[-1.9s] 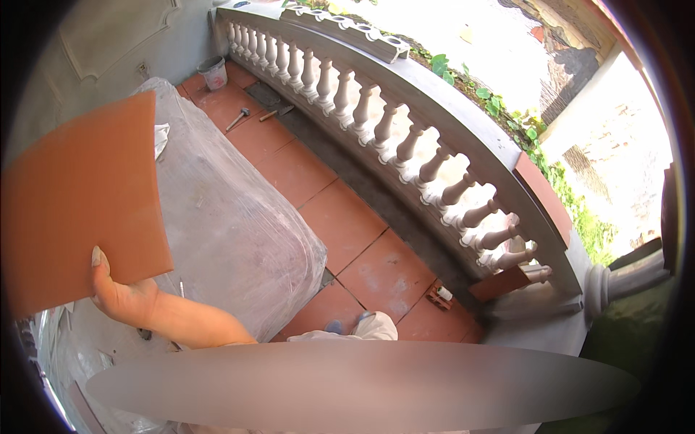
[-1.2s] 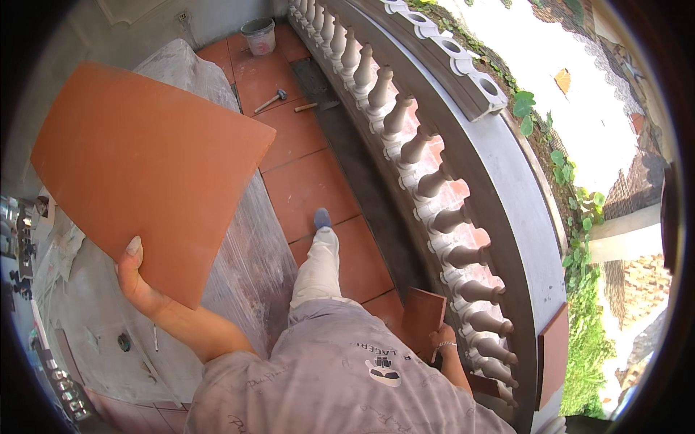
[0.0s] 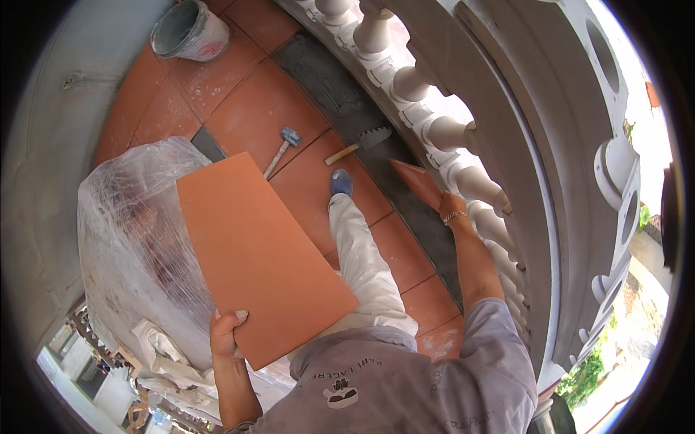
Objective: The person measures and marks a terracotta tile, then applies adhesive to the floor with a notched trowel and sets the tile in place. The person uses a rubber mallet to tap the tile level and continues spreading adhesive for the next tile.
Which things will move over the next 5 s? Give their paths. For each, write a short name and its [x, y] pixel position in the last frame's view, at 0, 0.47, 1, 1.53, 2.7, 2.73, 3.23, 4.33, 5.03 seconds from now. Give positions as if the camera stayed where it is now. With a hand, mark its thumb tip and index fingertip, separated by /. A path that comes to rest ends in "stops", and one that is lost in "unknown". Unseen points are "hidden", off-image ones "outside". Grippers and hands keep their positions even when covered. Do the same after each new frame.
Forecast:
large terracotta tile: [256, 258] [260, 201] [291, 116] [242, 80] [325, 89] [326, 89] [325, 84] stops
narrow terracotta tile: [418, 182] [429, 176] [433, 183] stops
left hand: [241, 313]/[245, 288] [227, 247]/[238, 228] [258, 147]/[272, 140] [218, 50]/[228, 73] [284, 53]/[285, 54] [285, 53]/[285, 53] [287, 50]/[285, 50] [284, 57]/[295, 41] unknown
right hand: [445, 200]/[444, 198] [465, 188]/[468, 187] [315, 170]/[316, 161] [207, 113]/[232, 105] [369, 127]/[368, 135] [369, 127]/[368, 134] [368, 116]/[368, 126] [356, 136]/[361, 142] [291, 171]/[294, 178]

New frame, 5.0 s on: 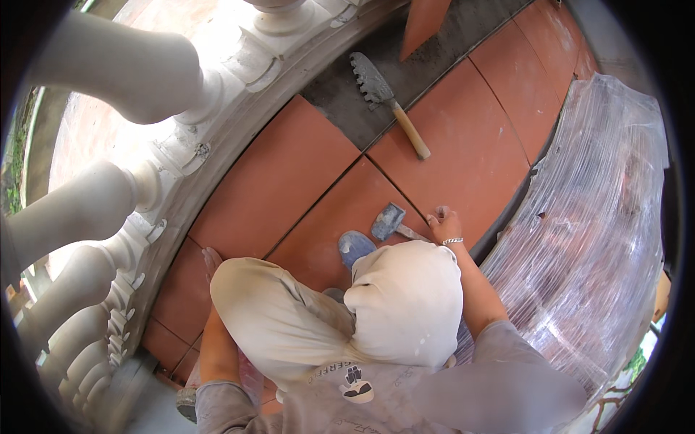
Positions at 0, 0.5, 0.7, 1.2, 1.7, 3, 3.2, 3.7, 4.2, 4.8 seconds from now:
rubber mallet: [399, 227] [400, 228] [401, 227] [316, 172] [312, 158] [265, 206] [268, 198] [286, 191] [289, 183] [266, 204]
right hand: [428, 217]/[436, 211] [411, 241]/[418, 229] [410, 245]/[415, 234] [337, 195]/[343, 185] [335, 181]/[347, 177] [311, 209]/[318, 198] [315, 198]/[324, 188] [334, 181]/[340, 167] [339, 182]/[345, 166] [309, 205]/[321, 193]

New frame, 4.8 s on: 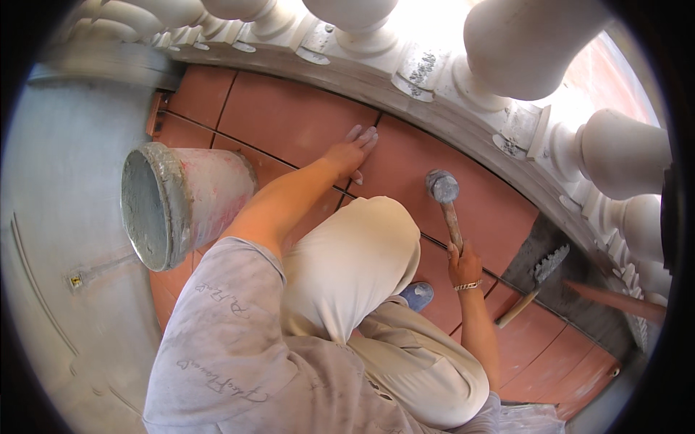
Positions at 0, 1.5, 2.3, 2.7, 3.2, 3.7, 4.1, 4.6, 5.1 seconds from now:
rubber mallet: [447, 206] [470, 240] [478, 245] [484, 252] [495, 234] [482, 222] [478, 228] [479, 228] [482, 212]
left hand: [354, 178]/[374, 136] [340, 172]/[363, 129] [341, 170]/[364, 129] [357, 164]/[372, 134] [370, 162]/[384, 137] [371, 162]/[385, 137] stops
right hand: [447, 244]/[457, 250] [459, 277]/[461, 284] [466, 283]/[458, 294] [475, 286]/[470, 300] [499, 272]/[503, 290] [491, 268]/[507, 272] [490, 274]/[504, 275] [487, 273]/[502, 276] [499, 268]/[514, 265]

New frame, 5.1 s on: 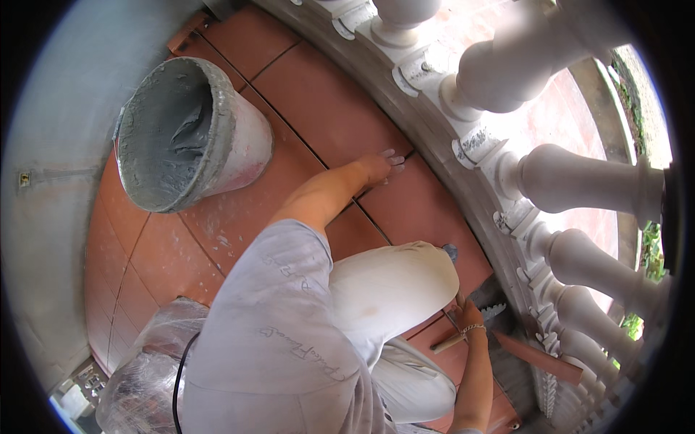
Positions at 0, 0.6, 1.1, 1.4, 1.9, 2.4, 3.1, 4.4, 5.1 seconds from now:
rubber mallet: [452, 257] [422, 193] [403, 176] [386, 180] [416, 179] [394, 180] [384, 193] [470, 270] [406, 217]
left hand: [385, 183]/[402, 165] [334, 156]/[328, 134] stops
right hand: [453, 305]/[464, 306] [431, 233]/[437, 241] [396, 213]/[394, 228] [388, 214]/[387, 229] [397, 216]/[399, 225] [390, 218]/[388, 235] [388, 221]/[389, 239] [471, 309]/[479, 304] [417, 262]/[418, 236]

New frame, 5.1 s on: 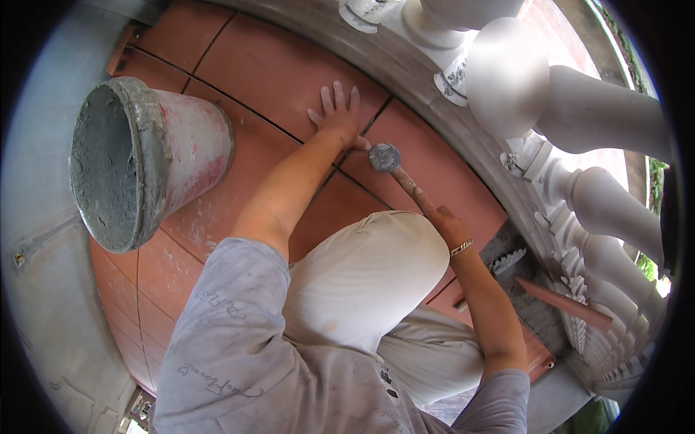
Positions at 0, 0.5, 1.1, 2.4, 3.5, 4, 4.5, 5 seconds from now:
rubber mallet: [399, 174] [397, 170] [402, 216] [418, 208] [436, 204] [433, 202] [417, 184] [450, 226]
left hand: [365, 147]/[353, 89] [359, 153]/[359, 113] [336, 172]/[349, 158] [308, 163]/[329, 146] [370, 150]/[394, 132] [373, 158]/[396, 139] [373, 161]/[397, 140] [380, 158]/[402, 144]
right hand: [421, 223]/[417, 193] [421, 214]/[420, 182] [411, 246]/[421, 234] [422, 257]/[423, 261] [440, 246]/[428, 251] [430, 244]/[440, 239] [421, 232]/[440, 212] [440, 264]/[459, 249]

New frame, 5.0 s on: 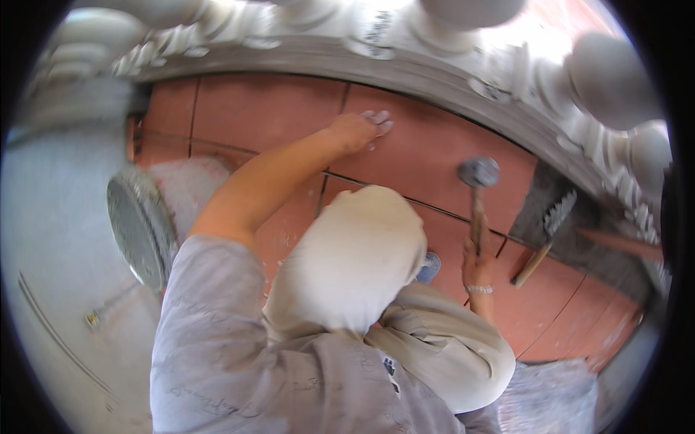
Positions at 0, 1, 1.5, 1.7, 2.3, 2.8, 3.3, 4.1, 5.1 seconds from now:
narrow terracotta tile: [622, 243] [622, 243] [622, 243] [622, 243] [622, 243] [622, 243] [622, 243] [653, 254] [635, 227]
rubber mallet: [478, 192] [479, 209] [485, 212] [486, 213] [495, 219] [491, 210] [477, 213] stops
notched trowel: [548, 237] [548, 237] [548, 237] [548, 237] [548, 237] [548, 237] [545, 234] [531, 342] outside
left hand: [369, 148]/[388, 125] [371, 157]/[393, 123] [356, 152]/[381, 120] [355, 152]/[381, 120] unknown
right hand: [470, 239]/[486, 215] [481, 260]/[491, 236] [464, 259]/[480, 230] [463, 257]/[482, 232] [465, 241]/[466, 245] [460, 240]/[466, 241] [530, 239]/[537, 243] [504, 338]/[497, 340] outside

